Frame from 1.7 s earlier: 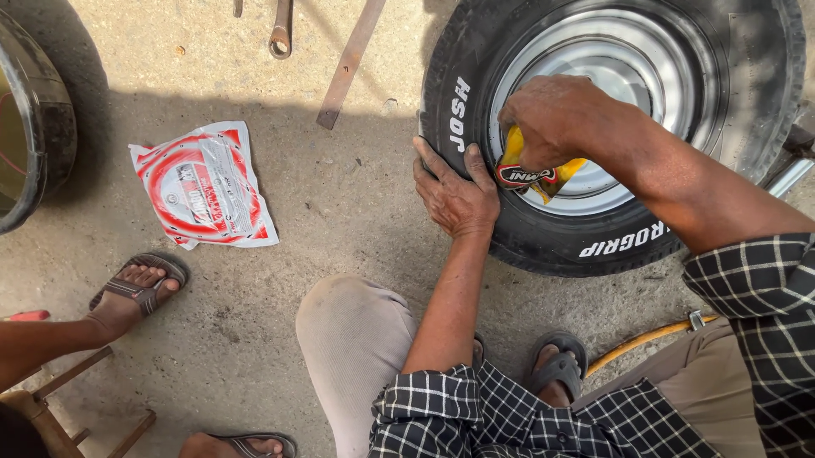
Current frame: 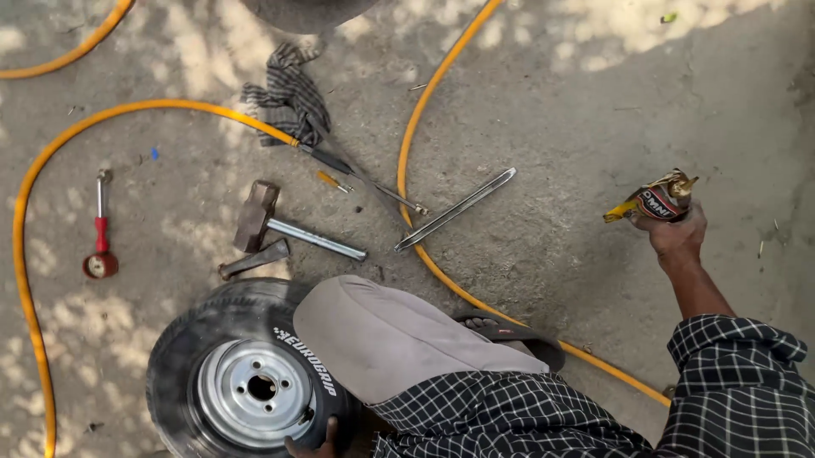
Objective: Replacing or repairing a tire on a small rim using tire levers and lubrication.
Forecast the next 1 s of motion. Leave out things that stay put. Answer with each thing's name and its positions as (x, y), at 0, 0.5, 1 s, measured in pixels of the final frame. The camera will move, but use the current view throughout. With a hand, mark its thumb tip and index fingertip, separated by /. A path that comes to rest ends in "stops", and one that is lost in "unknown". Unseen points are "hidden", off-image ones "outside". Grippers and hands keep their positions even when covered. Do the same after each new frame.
yellow and black lubricant packet: (658, 201) (726, 241) hidden
right hand: (631, 215)/(659, 193) (694, 242)/(750, 239) unknown

